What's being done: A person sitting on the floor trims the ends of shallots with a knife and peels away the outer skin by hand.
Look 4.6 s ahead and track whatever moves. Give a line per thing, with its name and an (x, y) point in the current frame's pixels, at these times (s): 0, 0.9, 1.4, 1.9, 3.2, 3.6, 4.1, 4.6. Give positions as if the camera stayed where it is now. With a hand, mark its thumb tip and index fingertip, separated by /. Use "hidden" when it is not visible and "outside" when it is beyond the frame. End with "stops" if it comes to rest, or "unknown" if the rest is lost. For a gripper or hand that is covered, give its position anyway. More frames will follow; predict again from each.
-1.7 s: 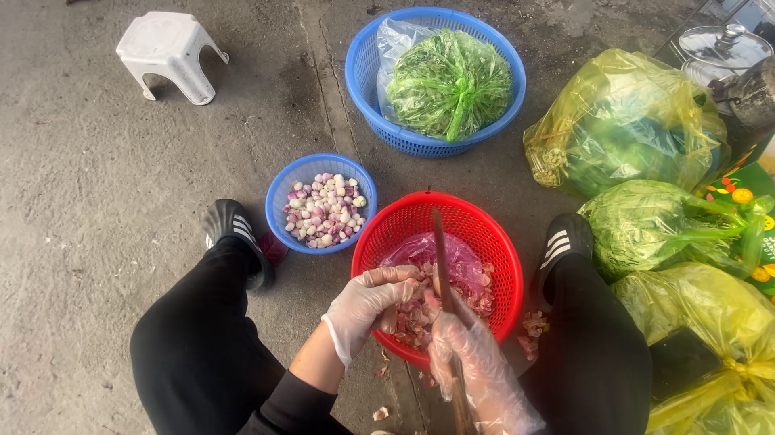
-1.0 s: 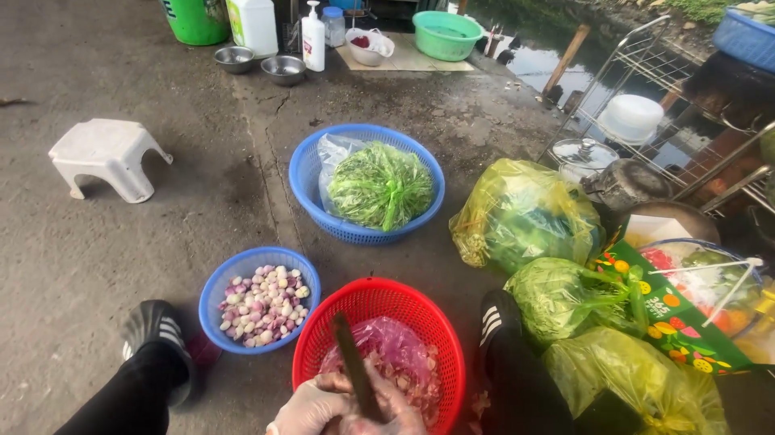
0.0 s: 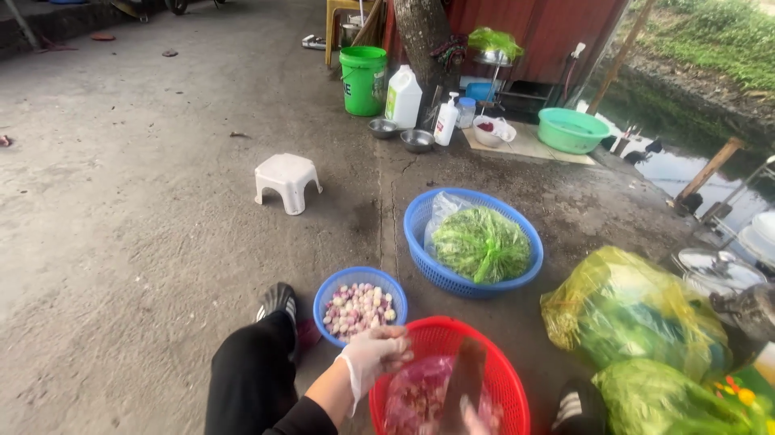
long kitchen knife: hidden outside outside (427, 379) (461, 397) (449, 393) (443, 391) (448, 407)
small pink-skinned shallot: hidden outside (406, 403) (423, 371) (429, 375) (433, 376) (432, 379) (438, 376)
left hand: (401, 340)/(403, 329) outside/(405, 417) (402, 412)/(415, 383) (422, 374)/(423, 367) (424, 371)/(430, 365) (427, 379)/(429, 364) (431, 389)/(431, 371) (431, 380)/(437, 369)

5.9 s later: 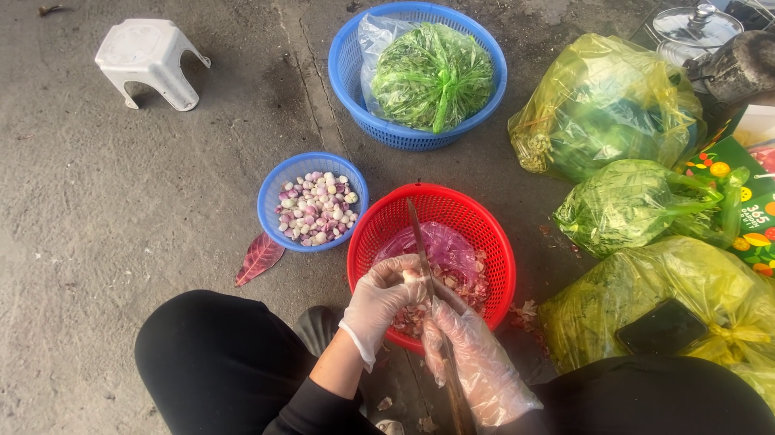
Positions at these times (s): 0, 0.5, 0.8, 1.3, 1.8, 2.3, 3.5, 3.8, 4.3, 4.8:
long kitchen knife: (434, 308) (450, 299) (439, 302) (419, 299) (418, 301) (426, 301) (438, 306) (425, 303) stops
left hand: (421, 288)/(419, 266) (413, 284)/(417, 264) (419, 287)/(420, 268) (414, 300)/(417, 285) (411, 291)/(417, 268) (415, 299)/(417, 279) (414, 297)/(413, 273) (410, 291)/(408, 276) stops
right hand: (434, 301)/(411, 281) (456, 296)/(438, 269) (442, 310)/(421, 273) (414, 326)/(417, 282) (417, 328)/(421, 277) (425, 317)/(416, 280) (441, 298)/(431, 267) (423, 319)/(424, 269) (427, 308)/(420, 273) (423, 315)/(416, 274)

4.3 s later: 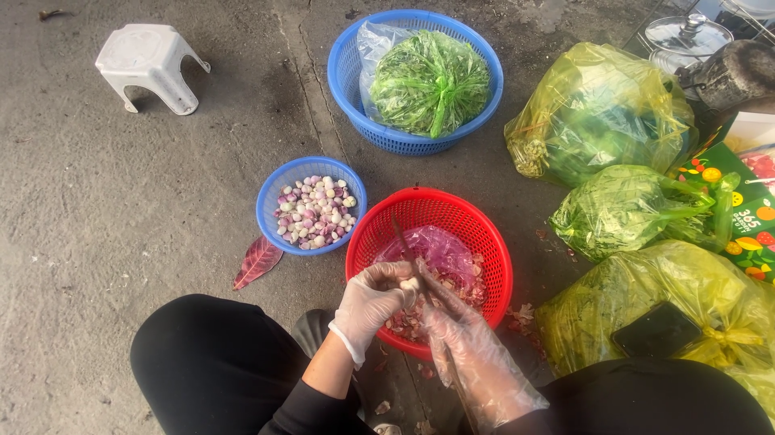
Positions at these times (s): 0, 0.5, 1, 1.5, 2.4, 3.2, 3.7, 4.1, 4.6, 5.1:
long kitchen knife: (429, 302) (423, 304) (438, 307) (429, 308) (441, 305) (434, 304) (427, 311) (431, 308) (447, 304) (416, 305)
left hand: (410, 293)/(407, 280) (407, 293)/(403, 279) (407, 294)/(406, 271) (405, 303)/(407, 270) (410, 300)/(415, 275) (407, 299)/(411, 273) (407, 297)/(406, 275) (405, 294)/(411, 275) (396, 276)/(401, 262) (405, 282)/(407, 270)
right hand: (426, 311)/(419, 277) (422, 318)/(415, 277) (446, 309)/(423, 291) (435, 314)/(413, 285) (446, 301)/(422, 283) (436, 312)/(420, 277) (433, 323)/(408, 282) (437, 315)/(417, 282) (451, 298)/(436, 277) (410, 327)/(416, 275)

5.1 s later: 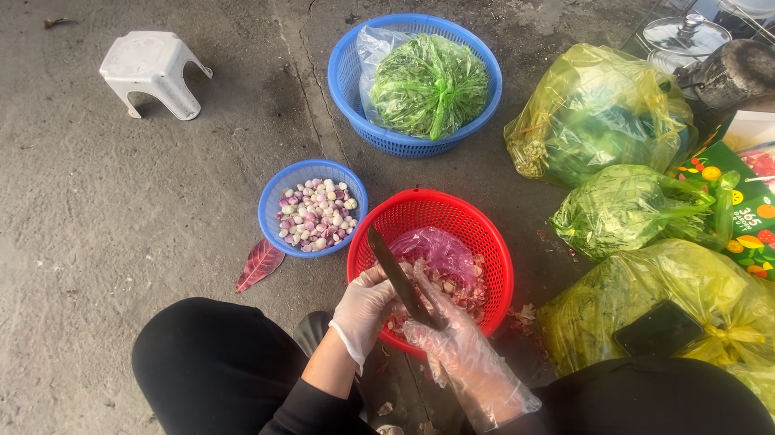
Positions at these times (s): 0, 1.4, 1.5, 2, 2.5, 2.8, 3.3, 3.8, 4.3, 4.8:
long kitchen knife: (414, 304) (468, 279) (475, 272) (492, 264) (493, 258) (493, 258) (481, 255) (468, 283) (450, 314) (419, 304)
pink plastic bag: (431, 249) (431, 249) (431, 249) (430, 229) (416, 227) (414, 228) (426, 218) (419, 242) (425, 237) (425, 237)
left hand: (404, 283)/(406, 270) (401, 236)/(401, 231) (425, 254)/(426, 255) (425, 223)/(435, 223) (425, 244)/(428, 234) (420, 252)/(419, 241) (424, 236)/(420, 237) (402, 267)/(399, 256) (406, 269)/(409, 247) (405, 267)/(418, 254)
right hand: (408, 327)/(414, 275) (465, 271)/(461, 255) (476, 271)/(468, 257) (493, 271)/(483, 261) (492, 263)/(482, 257) (491, 261)/(481, 257) (479, 269)/(471, 253) (471, 280)/(457, 262) (442, 300)/(437, 260) (417, 333)/(421, 275)

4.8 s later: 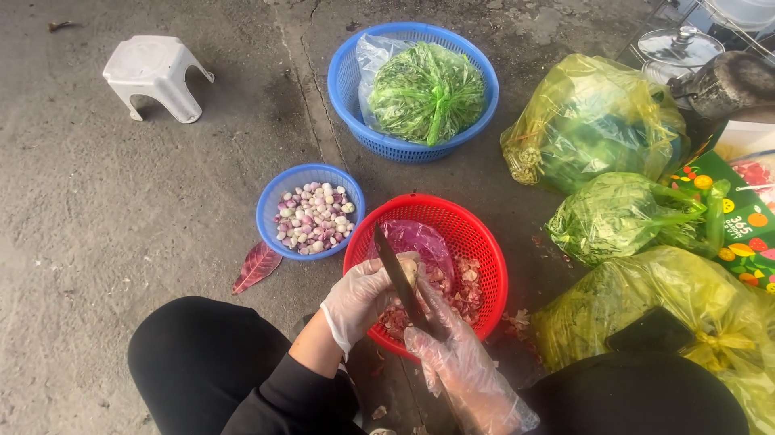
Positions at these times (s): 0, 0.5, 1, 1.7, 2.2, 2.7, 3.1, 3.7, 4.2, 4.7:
long kitchen knife: (413, 308) (413, 308) (411, 303) (422, 289) (425, 285) (451, 292) (448, 297) (461, 301) (456, 303) (429, 301)
pale garlic-like bulb: (407, 271) (414, 277) (418, 282) hidden hidden (436, 275) (428, 278) (418, 278) (415, 274) (412, 273)
left hand: (401, 271)/(414, 258) (408, 276)/(421, 268) (409, 287)/(418, 275) (413, 282)/(424, 271) (421, 286)/(422, 276) (421, 278)/(428, 260) (429, 297)/(435, 262) (422, 292)/(431, 266) (415, 286)/(425, 261) (413, 282)/(417, 268)
right hand: (410, 337)/(416, 279) (412, 341)/(422, 277) (407, 334)/(417, 285) (420, 325)/(420, 270) (425, 319)/(431, 276) (455, 303)/(443, 273) (460, 298)/(426, 280) (474, 294)/(444, 275) (461, 292)/(465, 254) (423, 314)/(425, 269)

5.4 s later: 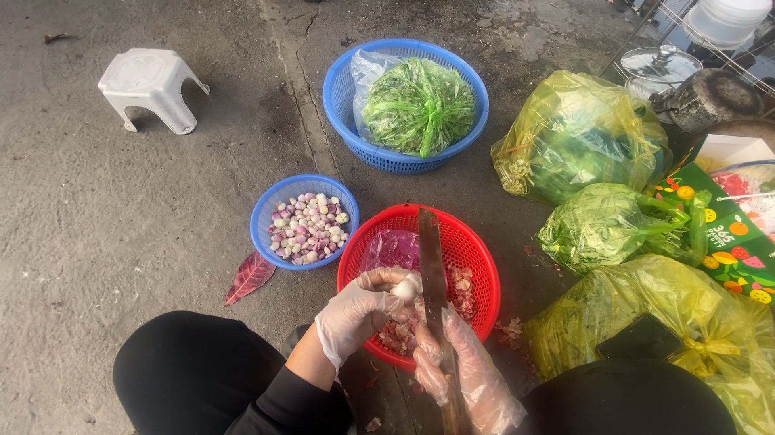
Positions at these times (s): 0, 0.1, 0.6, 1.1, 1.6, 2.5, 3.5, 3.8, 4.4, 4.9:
long kitchen knife: (437, 314) (436, 312) (439, 312) (430, 312) (435, 316) (446, 313) (431, 315) (427, 316) (423, 319) (429, 329)
left hand: (395, 303)/(407, 282) (394, 302)/(406, 282) (400, 302)/(408, 286) (391, 302)/(402, 287) (403, 280)/(413, 286) (403, 284)/(422, 279) (406, 296)/(405, 288) (407, 299)/(405, 293) (404, 300)/(400, 289) (411, 301)/(407, 293)
right hand: (449, 313)/(420, 316) (453, 318)/(432, 342) (455, 317)/(427, 311) (438, 320)/(415, 310) (435, 318)/(422, 279) (463, 308)/(441, 342) (440, 318)/(412, 294) (438, 316)/(414, 292) (431, 325)/(411, 291) (429, 324)/(415, 282)

